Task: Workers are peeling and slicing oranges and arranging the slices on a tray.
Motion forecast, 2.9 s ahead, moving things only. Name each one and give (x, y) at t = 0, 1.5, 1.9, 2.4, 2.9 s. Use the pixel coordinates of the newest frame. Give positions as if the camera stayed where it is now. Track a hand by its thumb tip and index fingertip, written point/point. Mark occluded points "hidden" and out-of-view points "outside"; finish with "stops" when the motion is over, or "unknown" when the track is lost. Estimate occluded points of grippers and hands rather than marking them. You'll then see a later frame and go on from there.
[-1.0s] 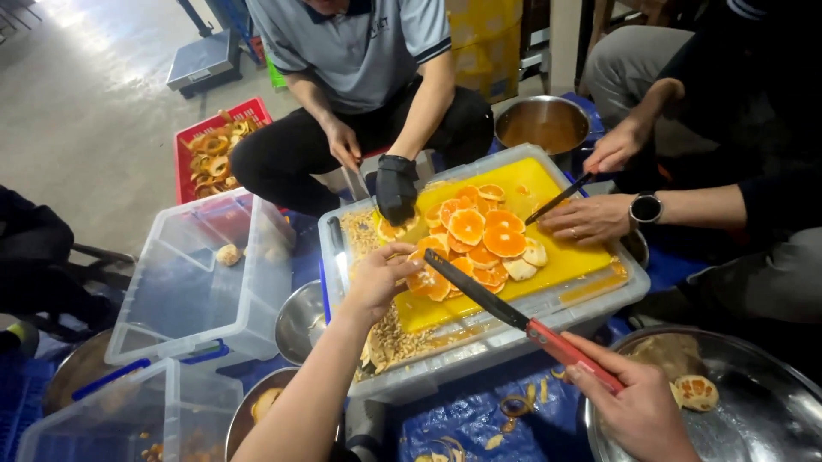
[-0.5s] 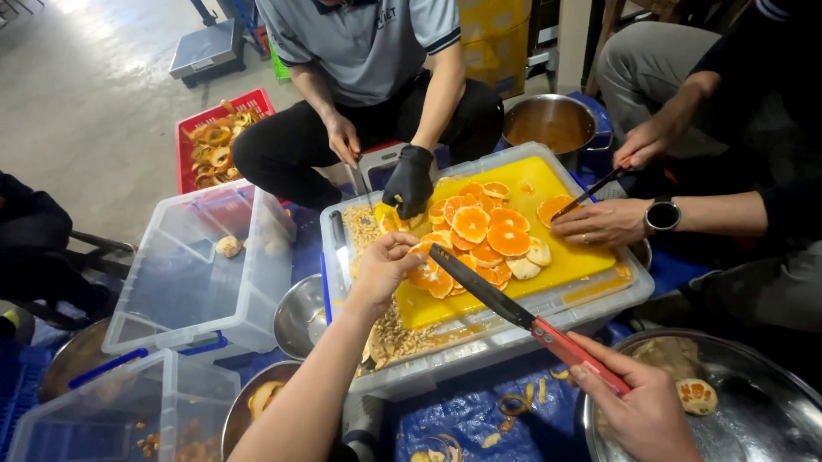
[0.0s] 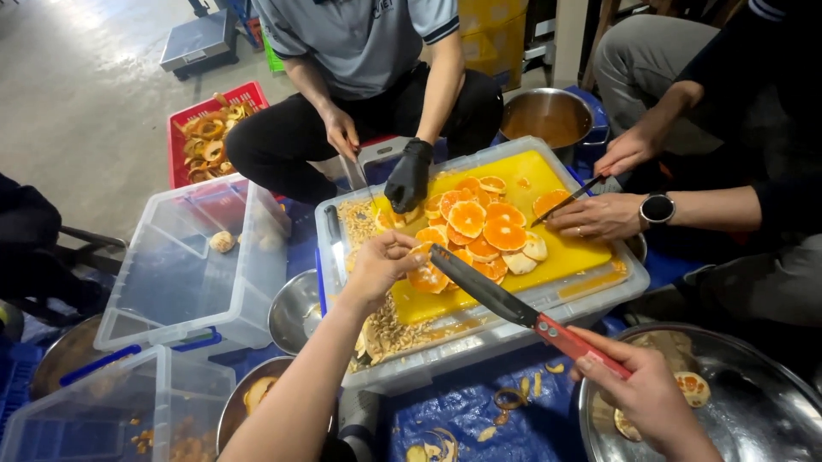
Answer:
red-handled knife: (529, 317) (464, 353) (472, 350) (476, 332) (459, 348)
orange slice: (428, 272) (371, 262) (378, 261) (406, 274) (424, 259)
left hand: (424, 255)/(420, 249) (372, 252)/(370, 246) (370, 253)/(368, 244) (396, 260)/(400, 252) (415, 259)/(415, 241)
right hand: (579, 364)/(571, 329) (524, 403)/(496, 362) (519, 393)/(511, 358) (526, 379)/(510, 350) (505, 390)/(488, 367)

